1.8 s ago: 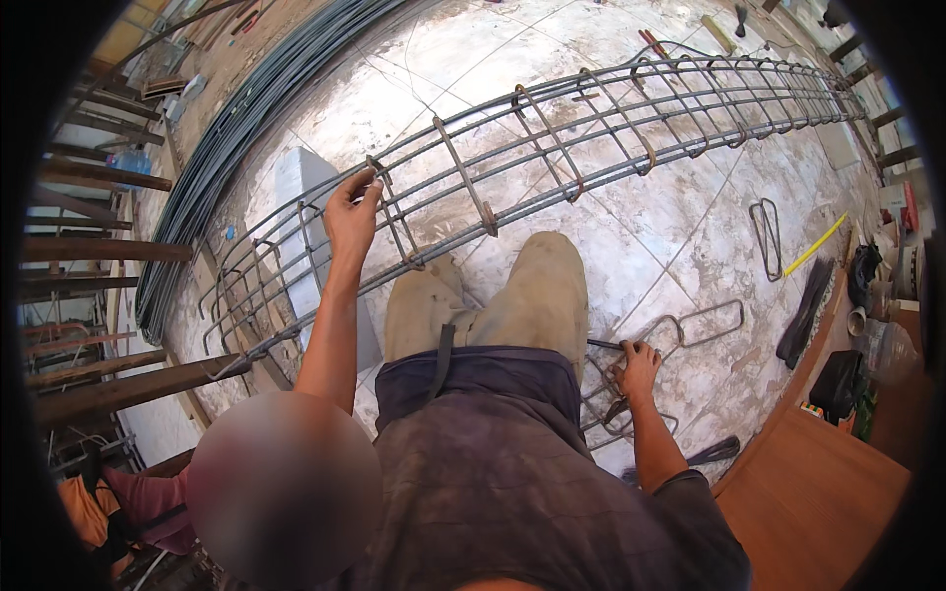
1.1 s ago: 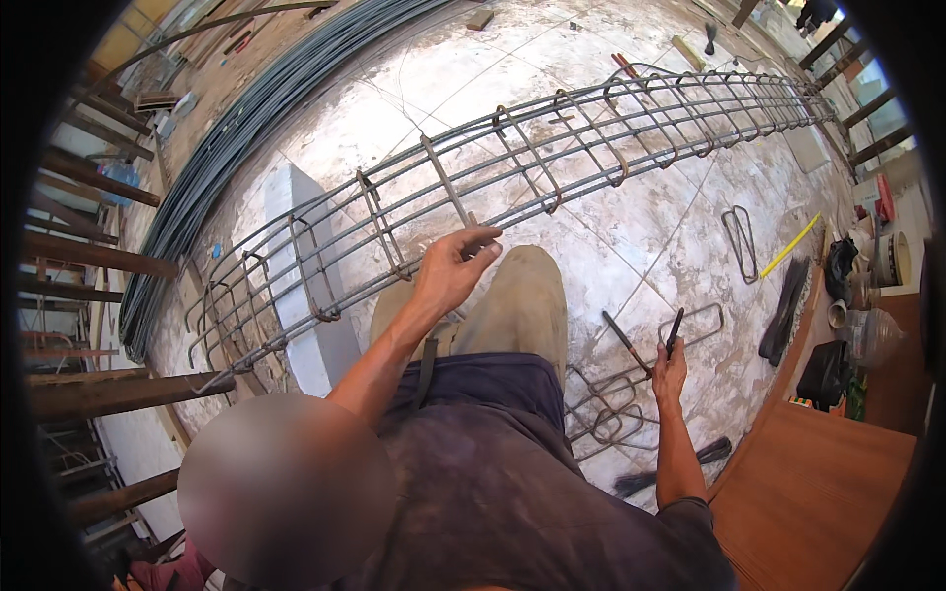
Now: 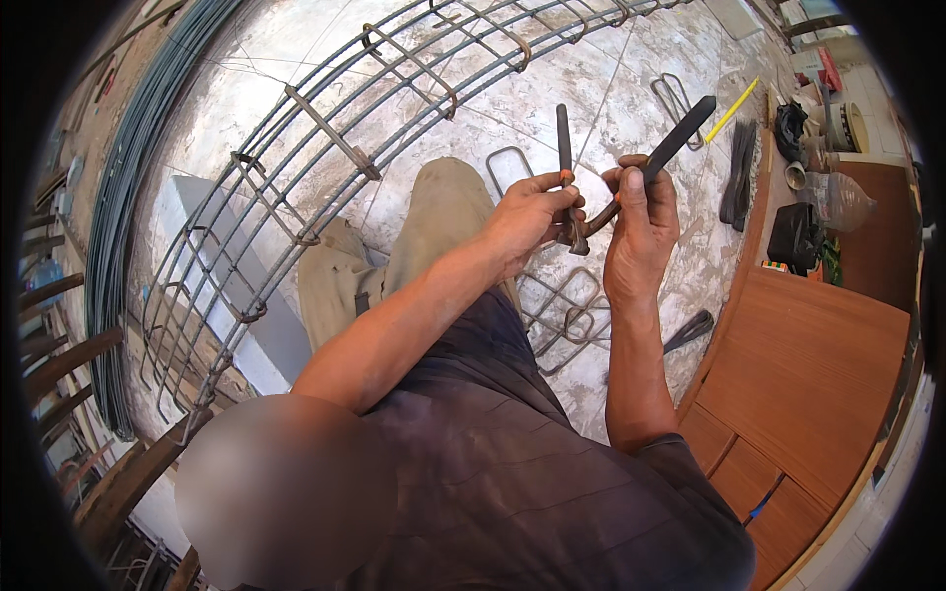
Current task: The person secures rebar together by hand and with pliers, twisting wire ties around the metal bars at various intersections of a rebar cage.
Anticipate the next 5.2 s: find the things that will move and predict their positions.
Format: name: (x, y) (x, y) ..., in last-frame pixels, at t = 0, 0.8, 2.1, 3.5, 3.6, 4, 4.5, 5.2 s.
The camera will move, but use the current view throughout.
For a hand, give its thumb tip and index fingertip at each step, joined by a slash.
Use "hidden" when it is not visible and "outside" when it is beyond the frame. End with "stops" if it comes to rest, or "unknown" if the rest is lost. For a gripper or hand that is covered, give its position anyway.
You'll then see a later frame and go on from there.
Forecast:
black-handled pliers: (591, 207) (367, 13) (268, 44) (281, 78) (282, 76) (238, 42) (292, 73) (264, 41)
thin tie wire: hidden (276, 81) (262, 89) (248, 43) (247, 41) hidden hidden hidden
left hand: (575, 185)/(579, 180) (283, 100)/(270, 102) (266, 79)/(235, 95) (257, 47)/(265, 54) (257, 43)/(272, 47) (232, 18)/(204, 27) (288, 45)/(277, 54) outside/(262, 10)
right hand: (632, 172)/(632, 157) outside (246, 40)/(254, 53) (258, 86)/(263, 86) (260, 84)/(266, 84) (241, 75)/(257, 56) (277, 82)/(278, 88) (255, 65)/(279, 56)

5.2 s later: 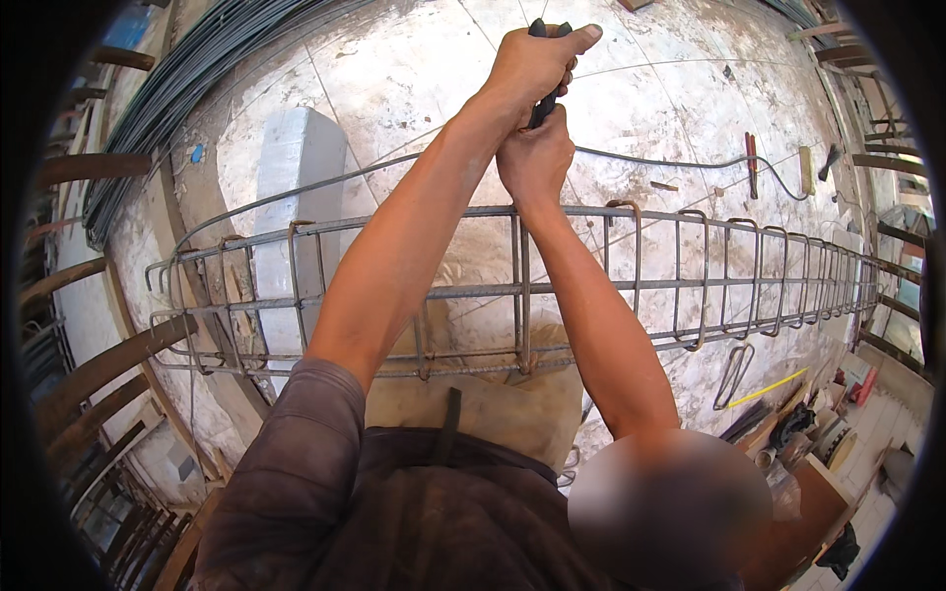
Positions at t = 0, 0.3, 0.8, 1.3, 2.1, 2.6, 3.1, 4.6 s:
black-handled pliers: (542, 100) (539, 109) (533, 118) (548, 135) (517, 130) (515, 129) (523, 116) (512, 129)
left hand: (596, 43)/(576, 60) (586, 20)/(586, 62) (588, 57)/(539, 64) (621, 55)/(550, 21) (529, 98)/(511, 97) (531, 79)/(515, 91) (547, 44)/(561, 55) (521, 83)/(520, 97)
right hand: (505, 113)/(533, 124) (498, 119)/(510, 111) (516, 110)/(514, 121) (535, 110)/(520, 117) (499, 127)/(497, 134) (497, 129)/(492, 138) (491, 130)/(515, 130) (491, 130)/(499, 150)

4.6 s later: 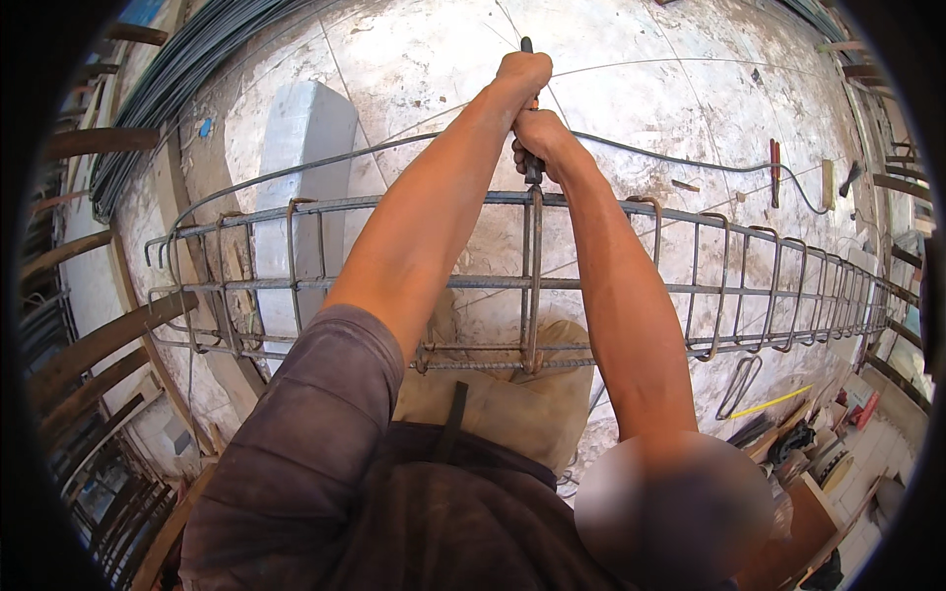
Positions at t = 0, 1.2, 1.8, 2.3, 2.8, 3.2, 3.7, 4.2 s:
black-handled pliers: (529, 115) (542, 95) (609, 72) (504, 464) (501, 468) (505, 464) (512, 455) (500, 446)
thin tie wire: hidden hidden hidden hidden (451, 422) (474, 436) (491, 451) (533, 453)
left hand: (542, 68)/(540, 82) outside/(563, 20) outside (477, 390)/(504, 393) (410, 426)/(446, 396) (456, 447)/(474, 414) (487, 482)/(490, 424) (480, 454)/(498, 429)
right hand: (507, 114)/(515, 135) (500, 93)/(511, 97) (549, 78)/(573, 76) (477, 478)/(493, 440) (471, 492)/(477, 440) (480, 481)/(486, 429) (542, 455)/(530, 419) (533, 461)/(520, 434)

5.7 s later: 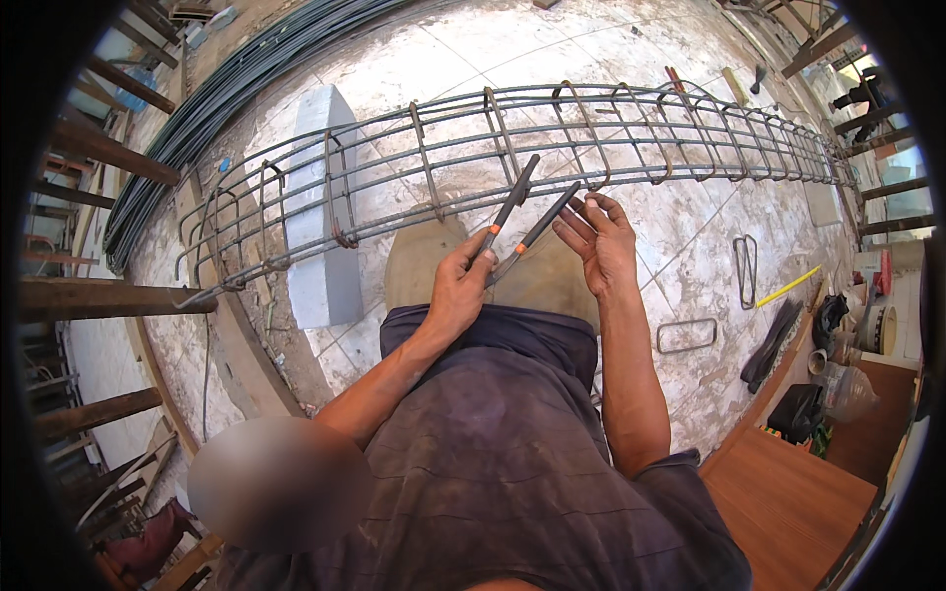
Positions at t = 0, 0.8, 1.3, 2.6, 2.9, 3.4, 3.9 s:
black-handled pliers: (507, 241) (590, 321) (591, 318) hidden hidden (608, 305) (608, 305)
thin tie wire: (588, 198) (668, 297) (672, 299) (580, 233) (574, 194) (580, 171) (563, 207)
left hand: (492, 254)/(493, 233) (583, 314)/(594, 307) (596, 293)/(599, 289) (567, 208)/(554, 172) (577, 191)/(587, 201) (559, 184)/(568, 184) (550, 216)/(554, 207)
right hand: (589, 200)/(587, 199) (672, 298)/(676, 294) (673, 304)/(678, 304) (586, 244)/(569, 249) (545, 237)/(531, 239) (604, 162)/(602, 144) (580, 214)/(572, 181)

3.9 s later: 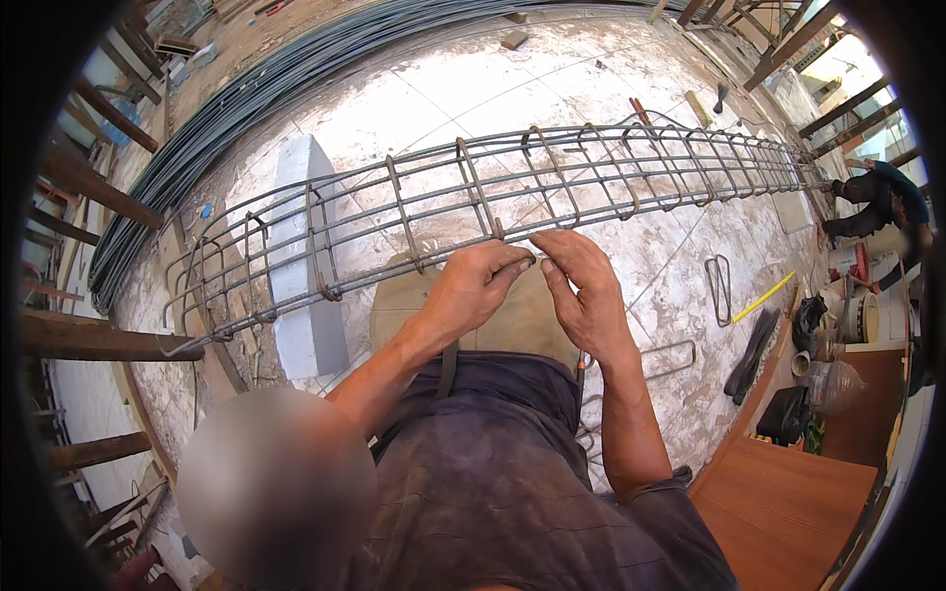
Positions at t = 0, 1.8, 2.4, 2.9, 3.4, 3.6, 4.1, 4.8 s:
thin tie wire: (537, 257) (452, 196) (478, 186) (491, 191) (492, 196) (492, 190) (488, 184) (483, 187)
left hand: (525, 266)/(528, 257) (454, 208)/(454, 210) (478, 197)/(484, 200) (477, 184)/(484, 205) (481, 181)/(483, 202) (483, 180)/(485, 202) (484, 182)/(485, 202) (482, 200)/(484, 209)
right hand: (553, 263)/(544, 233) (442, 182)/(461, 175) (471, 162)/(475, 166) (498, 182)/(499, 189) (489, 194)/(495, 203) (492, 191)/(487, 194) (499, 175)/(492, 171) (490, 184)/(493, 181)

